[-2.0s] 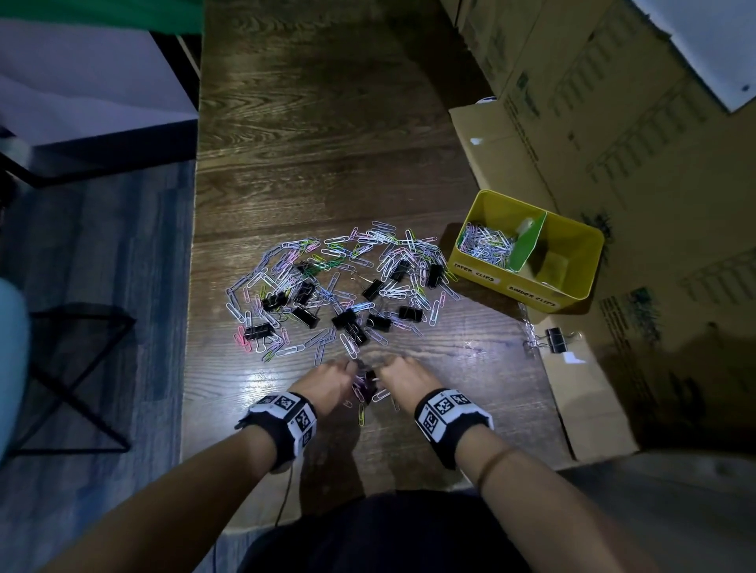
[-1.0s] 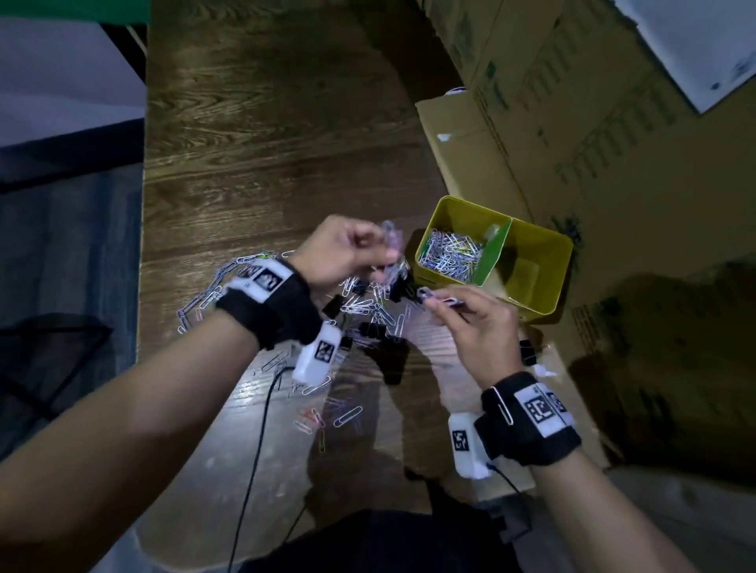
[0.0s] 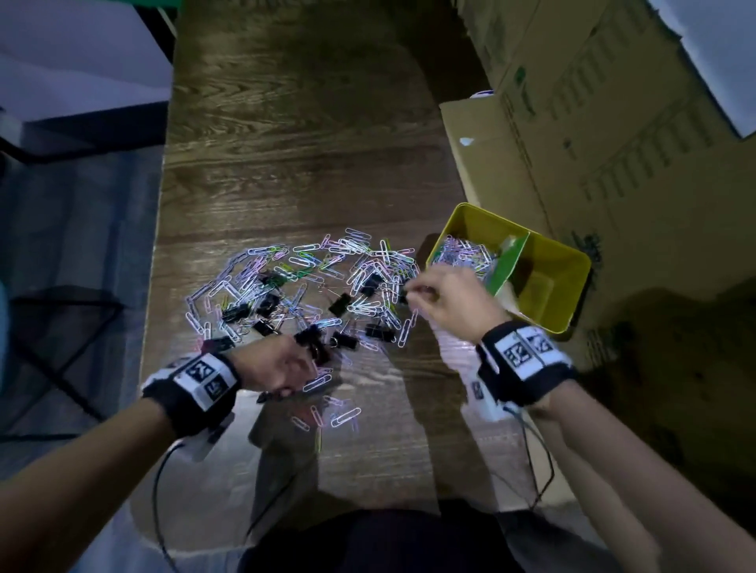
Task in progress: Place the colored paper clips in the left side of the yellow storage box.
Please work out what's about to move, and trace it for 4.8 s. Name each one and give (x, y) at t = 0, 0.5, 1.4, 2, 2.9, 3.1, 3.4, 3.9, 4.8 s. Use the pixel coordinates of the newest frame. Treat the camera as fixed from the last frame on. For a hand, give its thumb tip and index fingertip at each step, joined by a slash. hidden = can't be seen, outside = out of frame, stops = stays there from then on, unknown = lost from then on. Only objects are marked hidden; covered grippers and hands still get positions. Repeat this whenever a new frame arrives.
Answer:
small bunch of colored paper clips: hidden (319, 380) (316, 412) (312, 405) (421, 248) hidden hidden hidden hidden
small bunch of colored paper clips: hidden hidden hidden hidden (445, 299) (486, 262) (485, 239) hidden hidden
left hand: (307, 381)/(312, 383) (301, 383)/(317, 365) (317, 439)/(320, 384) (311, 410)/(315, 396) (426, 266)/(420, 266) (474, 254)/(471, 254) (464, 261)/(472, 260) (297, 367)/(308, 361) (317, 422)/(319, 385)
right hand: (409, 295)/(406, 291) (341, 422)/(332, 396) (326, 426)/(329, 385) (340, 410)/(336, 399) (439, 309)/(447, 293) (479, 268)/(485, 256) (484, 241)/(484, 250) (370, 384)/(364, 369) (342, 453)/(333, 396)

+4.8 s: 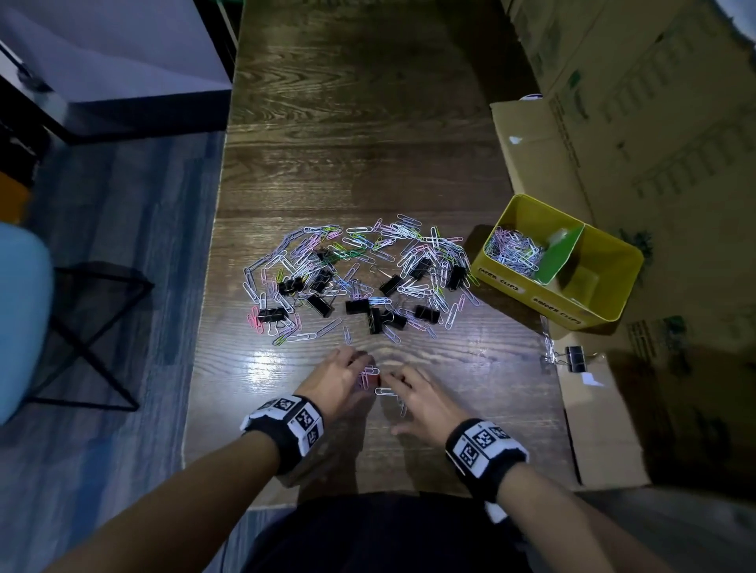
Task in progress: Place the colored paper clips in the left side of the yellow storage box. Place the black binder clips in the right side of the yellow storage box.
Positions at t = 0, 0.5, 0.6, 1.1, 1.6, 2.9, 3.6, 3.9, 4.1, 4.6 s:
few pink and white paper clips: (373, 379) (378, 384) (381, 388) (390, 378) (441, 382) hidden hidden hidden hidden hidden
bunch of black binder clips: hidden hidden hidden hidden hidden hidden (297, 285) (286, 297) (289, 299) (259, 244)
black binder clip: (320, 305) (320, 305) (320, 305) (320, 305) (320, 305) (320, 305) (320, 305) (317, 304) (326, 297) (348, 279)
left hand: (367, 393)/(368, 359) (364, 373)/(370, 353) (363, 375)/(366, 360) (361, 369)/(359, 371) (393, 407)/(386, 414) (547, 219)/(542, 236) (287, 299)/(281, 263) (294, 315)/(290, 277) (290, 308)/(287, 292) (263, 246)/(259, 240)
right hand: (391, 424)/(382, 370) (394, 392)/(394, 389) (404, 401)/(401, 396) (400, 383)/(395, 385) (442, 379)/(434, 384) (551, 240)/(540, 231) (383, 289)/(367, 266) (325, 315)/(301, 280) (320, 310)/(313, 294) (348, 291)/(343, 274)

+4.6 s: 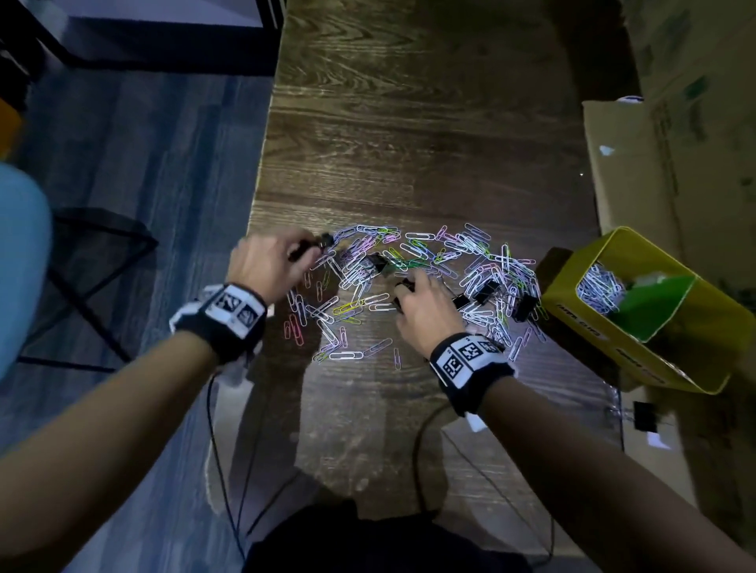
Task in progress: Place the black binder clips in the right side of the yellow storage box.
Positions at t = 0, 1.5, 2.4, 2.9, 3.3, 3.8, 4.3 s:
bunch of colored paper clips: hidden (366, 332) (366, 383) (354, 380) (403, 354) (625, 276) hidden
bunch of white and yellow paper clips: hidden hidden (385, 379) (401, 377) (509, 359) (727, 281) (613, 278)
bunch of black binder clips: (312, 246) (326, 220) stops
black binder clip: (403, 293) (417, 300) stops
left hand: (318, 250)/(313, 241) (363, 352)/(364, 316) (357, 395)/(374, 365) (350, 394)/(363, 376) (403, 361)/(418, 345) (631, 275)/(635, 270) (563, 273)/(572, 263)
right hand: (405, 311)/(400, 289) (386, 384)/(371, 334) (392, 399)/(377, 378) (422, 379)/(418, 362) (522, 366)/(530, 356) (738, 293)/(751, 276) (611, 285)/(598, 272)

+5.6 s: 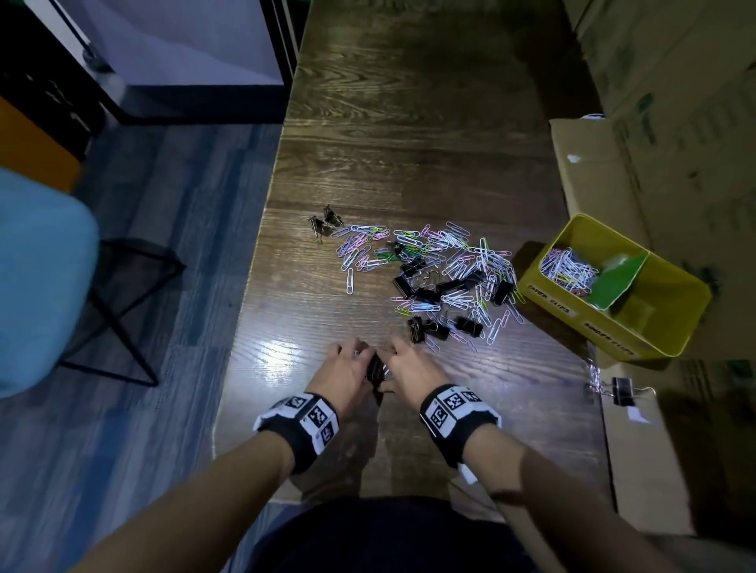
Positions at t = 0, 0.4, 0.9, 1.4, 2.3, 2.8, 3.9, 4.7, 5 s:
small bunch of pink paper clips: hidden hidden (365, 367) (372, 367) (327, 364) (335, 368) hidden (381, 346) (379, 333)
few green and white paper clips: hidden hidden hidden hidden (403, 378) (402, 375) (398, 367) (397, 366) (451, 340)
left hand: (368, 383)/(370, 349) (362, 390)/(366, 373) (364, 374)/(370, 356) (361, 365)/(365, 350) (337, 342)/(342, 352) (354, 369)/(336, 372) (392, 319)/(378, 339) (378, 348)/(369, 342) (380, 330)/(377, 337)
right hand: (381, 387)/(381, 351) (398, 375)/(393, 369) (407, 369)/(395, 360) (410, 374)/(395, 361) (421, 359)/(416, 355) (389, 392)/(401, 366) (403, 358)/(410, 363) (412, 367)/(408, 359) (438, 340)/(433, 353)

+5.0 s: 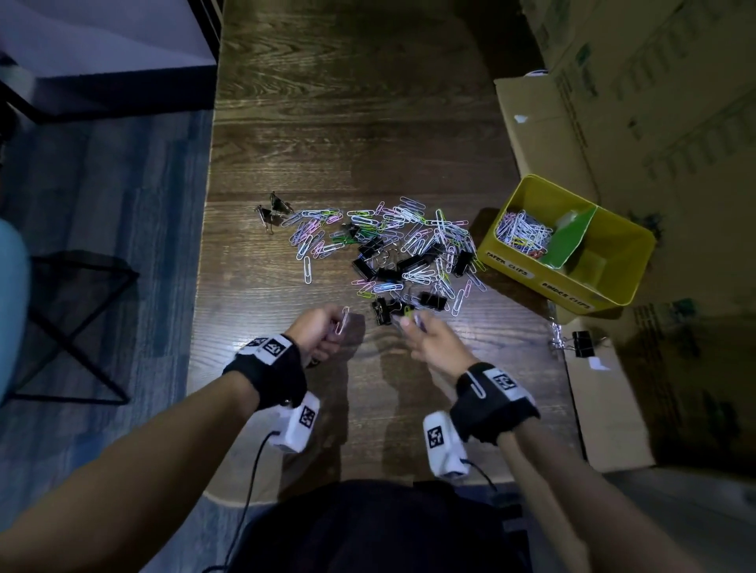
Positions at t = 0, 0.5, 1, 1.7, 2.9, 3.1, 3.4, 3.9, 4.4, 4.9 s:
small bunch of pink paper clips: (341, 320) (516, 194) hidden hidden hidden hidden hidden hidden hidden hidden
few green and white paper clips: (413, 318) (578, 199) (555, 211) hidden hidden hidden hidden hidden hidden hidden
large bunch of colored paper clips: hidden hidden hidden (319, 225) (362, 217) (348, 242) (341, 253) (327, 273) (342, 289) (358, 303)
bunch of black binder clips: (272, 210) (272, 210) (272, 210) (276, 207) (299, 180) stops
black binder clip: (363, 268) (363, 268) (363, 268) (363, 268) (363, 268) (363, 268) (377, 264) (399, 258) stops
black binder clip: (380, 311) (380, 311) (380, 311) (380, 311) (380, 311) (380, 311) (380, 311) (380, 311) (398, 307) (416, 304)
left hand: (343, 317)/(340, 325) (517, 193)/(519, 198) (541, 215)/(541, 212) (284, 213)/(271, 189) (363, 236)/(374, 216) (344, 259)/(354, 241) (357, 255)/(367, 229) (348, 301)/(364, 281) (350, 293)/(347, 262) (370, 320)/(381, 289)
right hand: (402, 319)/(398, 333) (552, 196)/(551, 208) (538, 221)/(552, 195) (347, 243)/(334, 214) (386, 251)/(377, 247) (412, 247)/(406, 245) (356, 281)/(367, 266) (409, 275)/(415, 268) (385, 343)/(383, 328) (417, 311)/(409, 304)

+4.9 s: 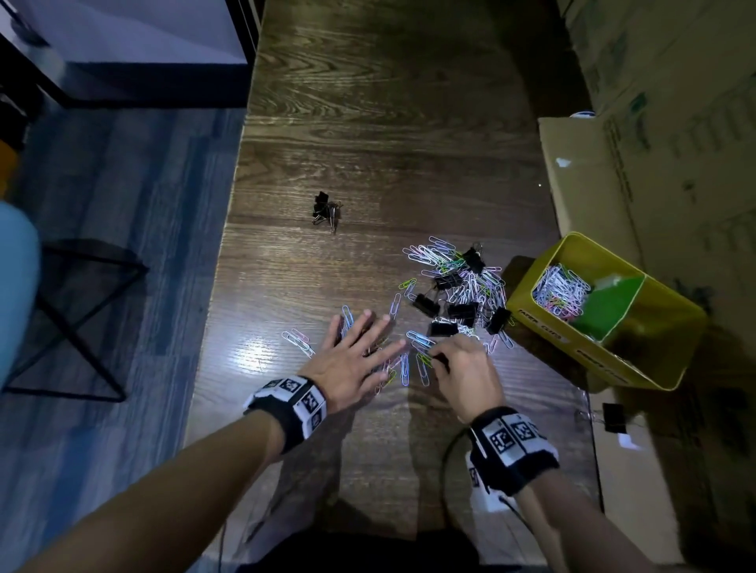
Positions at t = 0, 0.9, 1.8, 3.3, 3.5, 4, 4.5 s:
large bunch of colored paper clips: (378, 354) (377, 379) (361, 410) (563, 289) (595, 297) hidden hidden
bunch of blue and white paper clips: hidden hidden hidden (581, 346) (623, 313) (574, 267) hidden
left hand: (388, 372)/(402, 338) (374, 378)/(370, 341) (364, 433)/(362, 375) (550, 284)/(558, 274) (598, 276)/(598, 271) (519, 271)/(534, 271) (355, 397)/(366, 377)
right hand: (438, 365)/(431, 356) (377, 387)/(388, 344) (359, 426)/(364, 371) (595, 333)/(615, 318) (633, 306)/(652, 291) (583, 270)/(586, 263) (459, 354)/(459, 347)

